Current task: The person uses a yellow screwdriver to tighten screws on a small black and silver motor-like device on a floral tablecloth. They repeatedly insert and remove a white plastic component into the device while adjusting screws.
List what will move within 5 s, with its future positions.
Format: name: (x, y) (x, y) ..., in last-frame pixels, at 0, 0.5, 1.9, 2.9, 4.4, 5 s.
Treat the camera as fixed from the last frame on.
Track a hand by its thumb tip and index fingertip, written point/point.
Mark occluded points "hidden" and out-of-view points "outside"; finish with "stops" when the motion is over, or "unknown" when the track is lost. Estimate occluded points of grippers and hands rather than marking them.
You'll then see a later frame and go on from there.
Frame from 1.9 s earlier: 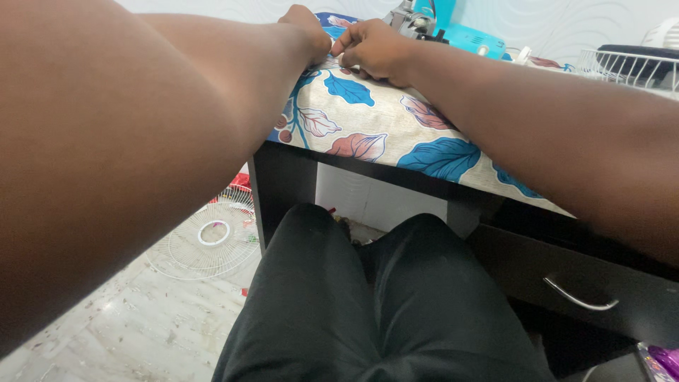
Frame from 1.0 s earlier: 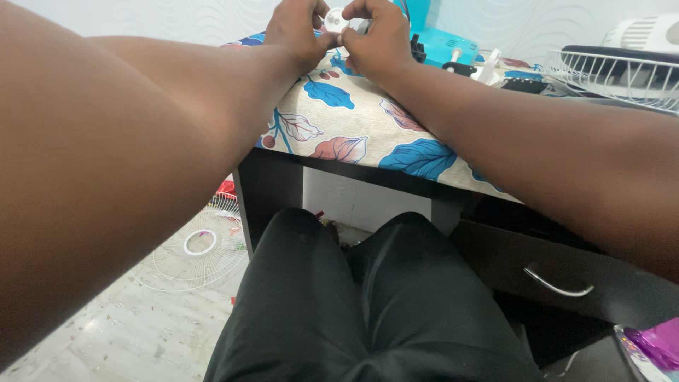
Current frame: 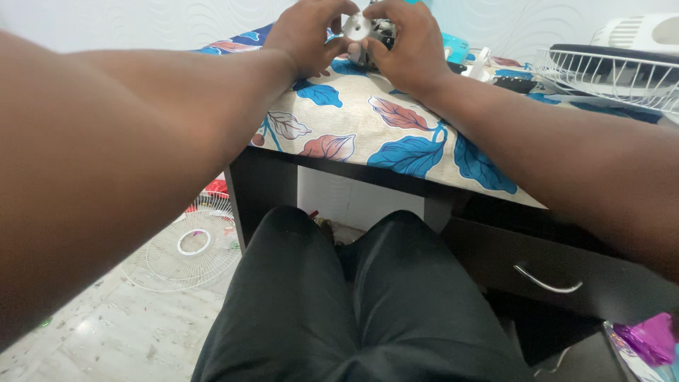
white round plastic component: (358, 28) (380, 10) (390, 29) (377, 26) (370, 35) (371, 33)
black and silver motor: (369, 47) (370, 51) (383, 43) (375, 37) (359, 47) (359, 45)
left hand: (347, 46)/(350, 13) (377, 28)/(359, 7) (395, 62)/(375, 22) (386, 55)/(377, 9) (244, 61)/(225, 49) (250, 52)/(231, 47)
right hand: (367, 43)/(370, 18) (382, 30)/(394, 7) (397, 33)/(399, 40) (386, 33)/(388, 42) (367, 55)/(384, 38) (368, 53)/(385, 37)

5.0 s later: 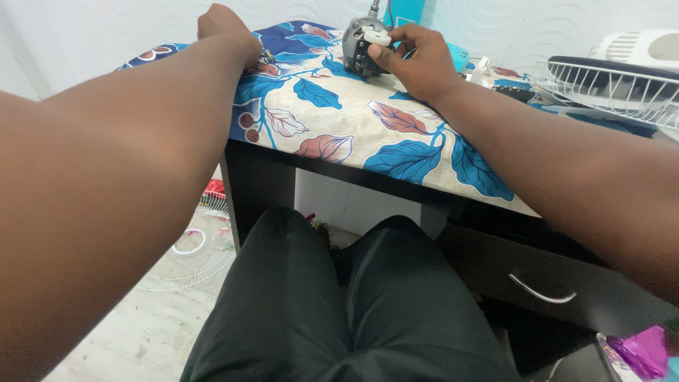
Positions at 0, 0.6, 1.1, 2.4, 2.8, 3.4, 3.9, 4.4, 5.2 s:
black and silver motor: (365, 48) (365, 48) (364, 48) (364, 52) (363, 51) (366, 55) (366, 55) (377, 56) (378, 56)
small metal screw: hidden hidden hidden (358, 30) (359, 26) (362, 23) (371, 23) (384, 29) hidden
left hand: (254, 50)/(236, 44) (259, 37)/(240, 37) (274, 18)/(266, 36) (354, 32)/(355, 28) (357, 29)/(346, 9) (363, 36)/(356, 16) (370, 31)/(363, 17) (378, 36)/(379, 29) (385, 43)/(380, 33)
right hand: (373, 56)/(391, 41) (373, 57)/(391, 41) (371, 56)/(389, 41) (369, 58)/(386, 43) (369, 58)/(390, 37) (369, 40)/(375, 29) (377, 36)/(379, 30) (393, 26)/(399, 23) (393, 33)/(391, 28)

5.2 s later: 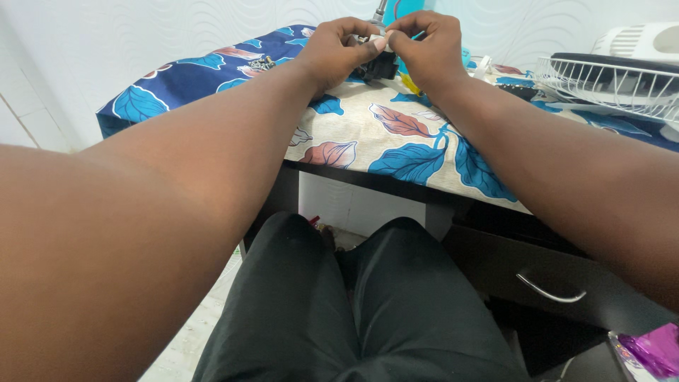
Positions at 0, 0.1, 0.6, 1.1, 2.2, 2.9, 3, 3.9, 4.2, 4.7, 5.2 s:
yellow screwdriver: (410, 83) (410, 83) (410, 83) hidden (408, 82) (408, 35) (412, 32) (409, 11) (404, 12) (398, 14) (389, 19)
right hand: (392, 37)/(390, 31) (389, 39)/(389, 32) (392, 39)/(386, 32) (380, 40)/(386, 33) (406, 61)/(413, 60) (415, 44)/(418, 35) (416, 39)/(409, 29) outside/(405, 10) (412, 2)/(397, 14) (410, 6)/(392, 14) outside/(390, 14)

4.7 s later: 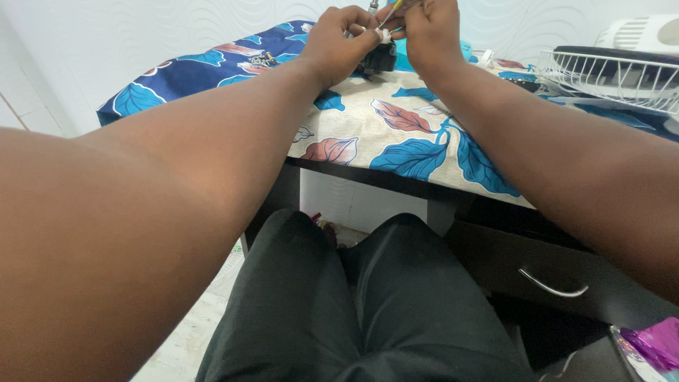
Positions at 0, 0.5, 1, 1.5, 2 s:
right hand: outside/(390, 6) outside/(387, 7) outside/(384, 12) outside/(391, 6) (384, 9)/(385, 11)

